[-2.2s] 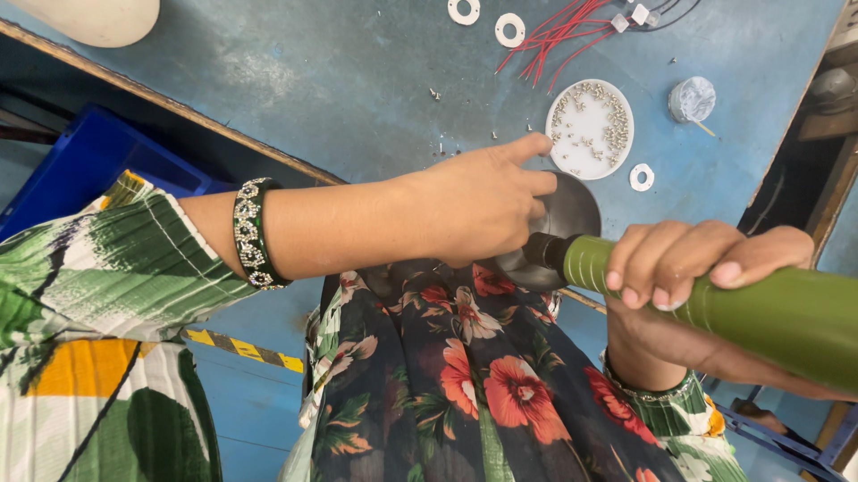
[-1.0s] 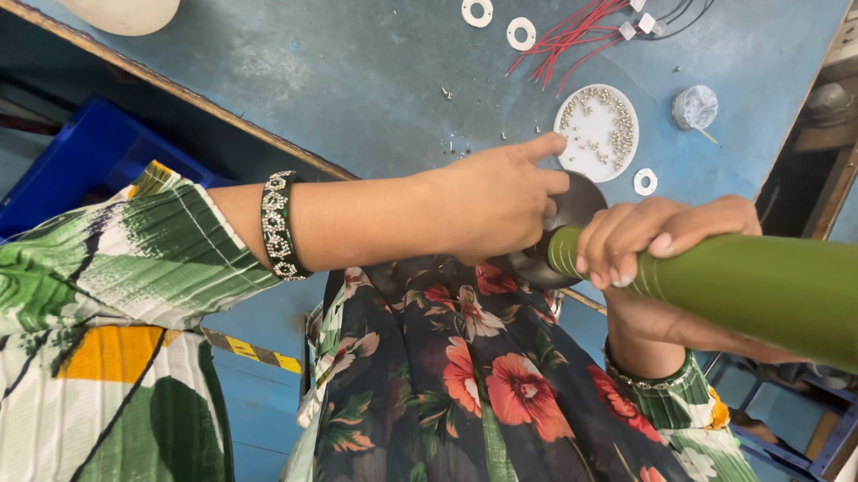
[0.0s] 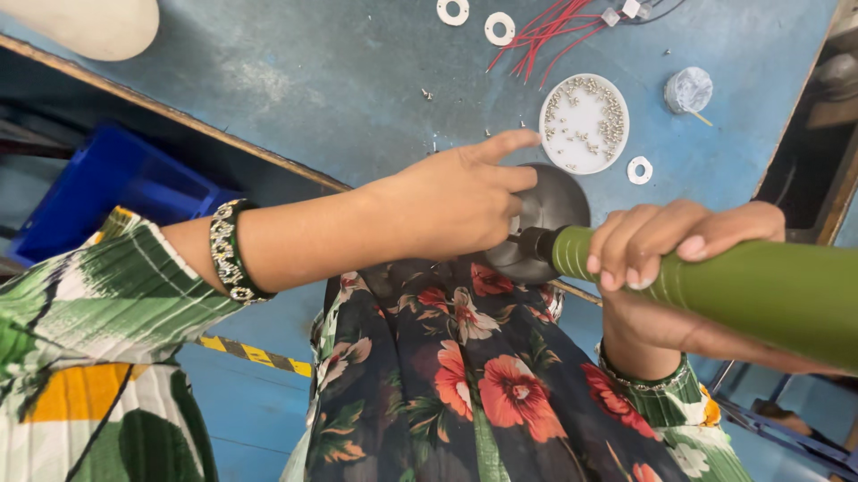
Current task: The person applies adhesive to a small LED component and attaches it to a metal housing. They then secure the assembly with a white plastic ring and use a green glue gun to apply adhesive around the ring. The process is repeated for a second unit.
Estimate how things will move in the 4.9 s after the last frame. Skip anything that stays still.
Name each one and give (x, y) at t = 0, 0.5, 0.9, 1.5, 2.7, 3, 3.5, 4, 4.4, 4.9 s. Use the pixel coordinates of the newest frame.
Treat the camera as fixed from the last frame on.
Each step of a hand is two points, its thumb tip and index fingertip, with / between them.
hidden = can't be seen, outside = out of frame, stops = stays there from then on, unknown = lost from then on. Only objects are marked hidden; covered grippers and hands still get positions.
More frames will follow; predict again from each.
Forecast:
green electric screwdriver: (717, 281) (708, 281) (708, 285) (689, 319) (712, 196) (685, 179) (689, 185) (689, 177) (710, 179) outside
left hand: (481, 233)/(476, 228) (476, 233)/(471, 230) (481, 234)/(474, 233) (490, 237)/(484, 239) (468, 232)/(475, 226) (465, 237)/(473, 228) (467, 241)/(475, 229) (457, 246)/(467, 234) (458, 245)/(477, 229) (472, 244)/(485, 235)
right hand: (844, 367)/(702, 247) (818, 370)/(689, 245) (835, 371)/(690, 257) (693, 338)/(649, 267) (812, 290)/(706, 161) (779, 232)/(691, 136) (647, 167)/(716, 135) (631, 166)/(676, 137) (622, 166)/(667, 134) outside

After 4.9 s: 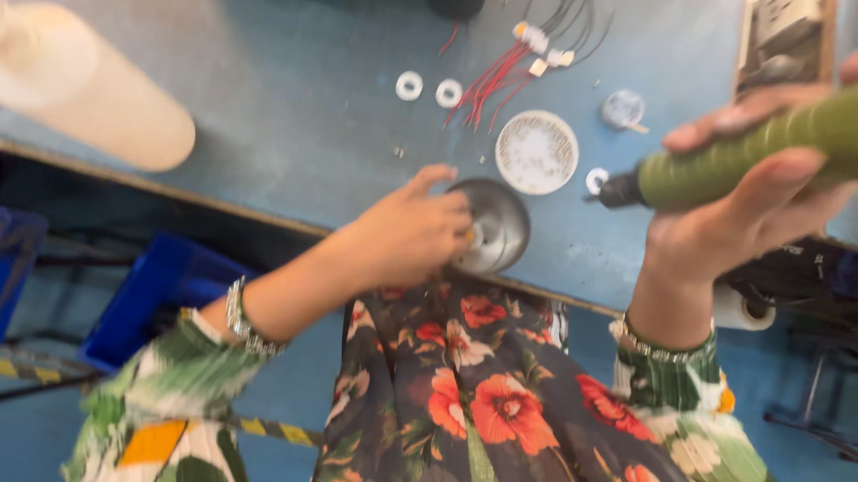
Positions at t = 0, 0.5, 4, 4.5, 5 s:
green electric screwdriver: (751, 158) outside stops
black cylindrical metal housing: (483, 228) (421, 168) hidden hidden hidden
black cylindrical metal housing: hidden hidden outside outside (293, 112)
left hand: (439, 263)/(448, 254) (409, 214)/(412, 175) outside outside (270, 7)/outside
right hand: (749, 162)/(801, 104) (722, 293)/(844, 301) (592, 266)/(613, 254) (586, 282)/(604, 269) (586, 286)/(601, 269)

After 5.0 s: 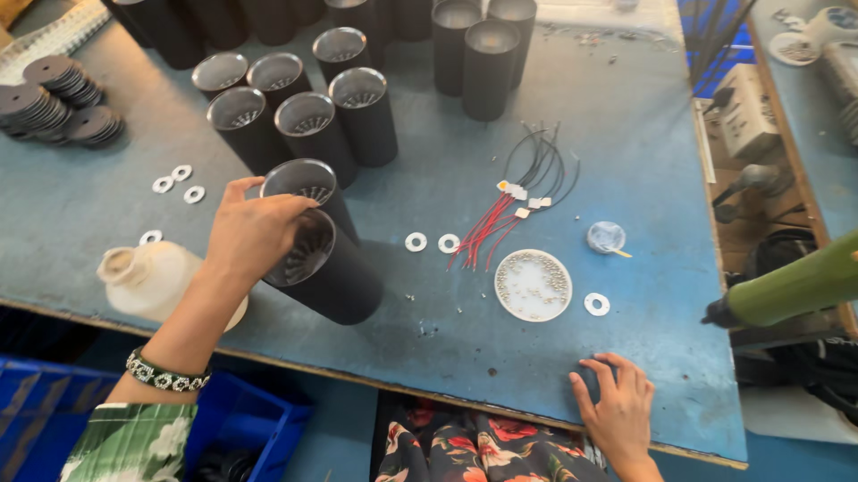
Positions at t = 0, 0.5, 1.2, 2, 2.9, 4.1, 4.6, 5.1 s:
black cylindrical metal housing: (322, 268) (299, 265) (356, 307) (507, 348) (524, 345) stops
black cylindrical metal housing: (310, 201) (273, 208) (294, 221) stops
LED chip with red and black wires: hidden hidden hidden hidden (518, 223) (459, 391) (469, 389) (469, 389)
left hand: (304, 216)/(312, 202) (281, 234)/(267, 196) (323, 305)/(326, 296) (430, 335)/(441, 343) (515, 225)/(512, 218) (448, 390)/(455, 384) (462, 389)/(464, 381) (461, 388)/(463, 380)
right hand: (575, 379)/(586, 363) (570, 377)/(583, 363) (518, 406)/(538, 368) (498, 413)/(537, 327) (613, 388)/(624, 376) (629, 244)/(631, 245) (620, 236)/(624, 238) (612, 240)/(612, 239)

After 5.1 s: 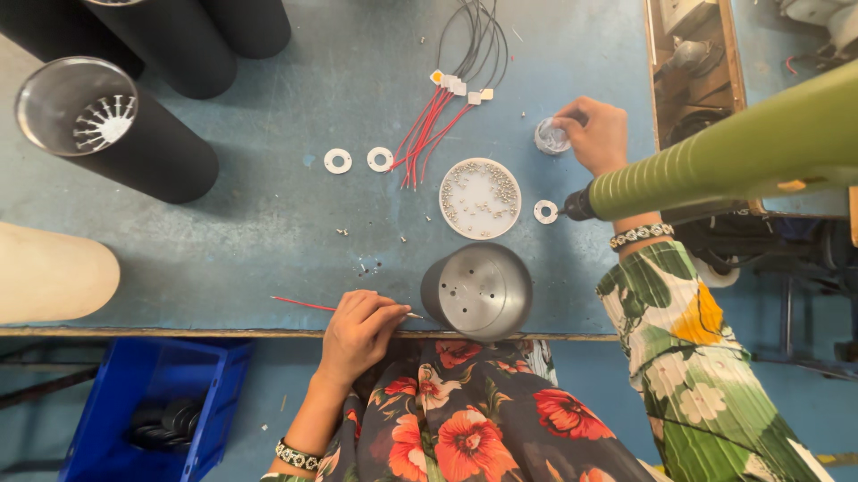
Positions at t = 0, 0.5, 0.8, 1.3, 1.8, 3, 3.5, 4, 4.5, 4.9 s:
LED chip with red and black wires: (410, 315) (414, 315) (410, 315) (407, 312) (407, 315) (405, 304) (398, 303) (406, 362) (452, 428) (468, 477)
small paste applicator stick: (559, 129) (564, 131) (556, 132) (571, 132) (565, 139) (563, 128) (576, 115) (547, 220) (476, 466) outside
left hand: (400, 315)/(402, 307) (404, 315)/(404, 307) (400, 316)/(399, 308) (395, 314)/(396, 305) (397, 316)/(398, 307) (393, 305)/(394, 296) (389, 305)/(388, 296) (386, 366)/(382, 362) (438, 420)/(414, 425) (451, 462)/(424, 481)
right hand: (560, 119)/(560, 117) (569, 120)/(573, 119) (561, 128)/(565, 124) (581, 125)/(582, 124) (569, 136)/(570, 133) (578, 124)/(575, 125) (588, 120)/(587, 118) (699, 263)/(708, 256) (517, 401)/(515, 394) (523, 435)/(520, 436)

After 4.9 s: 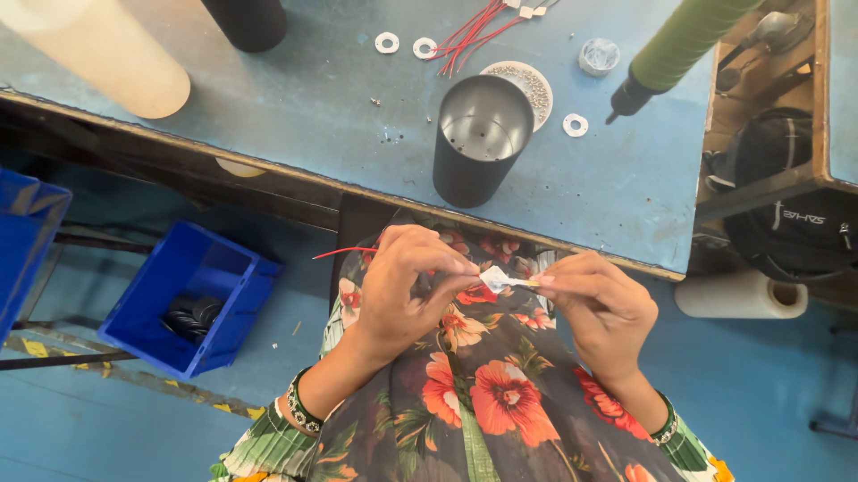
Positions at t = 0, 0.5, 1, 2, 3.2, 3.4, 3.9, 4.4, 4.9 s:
LED chip with red and black wires: (495, 278) (499, 283) (494, 235) (489, 216) (477, 199) (475, 197) (486, 233) (544, 189) (574, 109)
small paste applicator stick: (523, 283) (524, 284) (523, 221) (738, 152) (618, 28) stops
left hand: (478, 276)/(455, 262) (481, 274)/(443, 281) (478, 235)/(440, 234) (471, 218)/(463, 207) (457, 193)/(442, 175) (456, 194)/(436, 174) (459, 226)/(443, 198) (442, 188)/(450, 157) (491, 119)/(498, 94)
right hand: (549, 284)/(546, 278) (553, 282)/(544, 283) (549, 241)/(551, 237) (749, 198)/(755, 197) (604, 217)/(618, 203) (516, 232)/(524, 204) (528, 241)/(526, 238) (594, 196)/(610, 179) (605, 99)/(609, 90)

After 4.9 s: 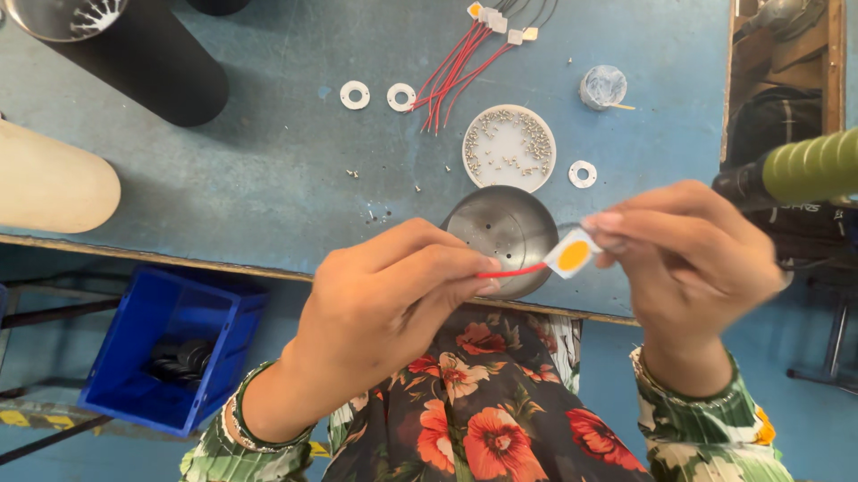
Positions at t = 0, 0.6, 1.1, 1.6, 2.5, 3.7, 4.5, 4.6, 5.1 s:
black cylindrical metal housing: (500, 241) (500, 241) (500, 241) (500, 241) (500, 241) (500, 241) (500, 241) (507, 246) (523, 276)
LED chip with red and black wires: (572, 253) (520, 243) (525, 247) (525, 253) (499, 241) (515, 241) hidden hidden hidden
left hand: (478, 276)/(484, 258) (470, 263)/(477, 254) (476, 270)/(476, 262) (480, 275)/(478, 267) (483, 268)/(470, 263) (482, 265)/(474, 262) (479, 242)/(484, 227) (480, 256)/(485, 235) (520, 248)/(520, 232)
right hand: (606, 217)/(611, 213) (555, 209)/(553, 202) (547, 207)/(550, 199) (550, 210)/(550, 203) (521, 223)/(516, 208) (524, 234)/(519, 215) (539, 276)/(539, 175) (536, 308)/(524, 173) (480, 303)/(549, 223)

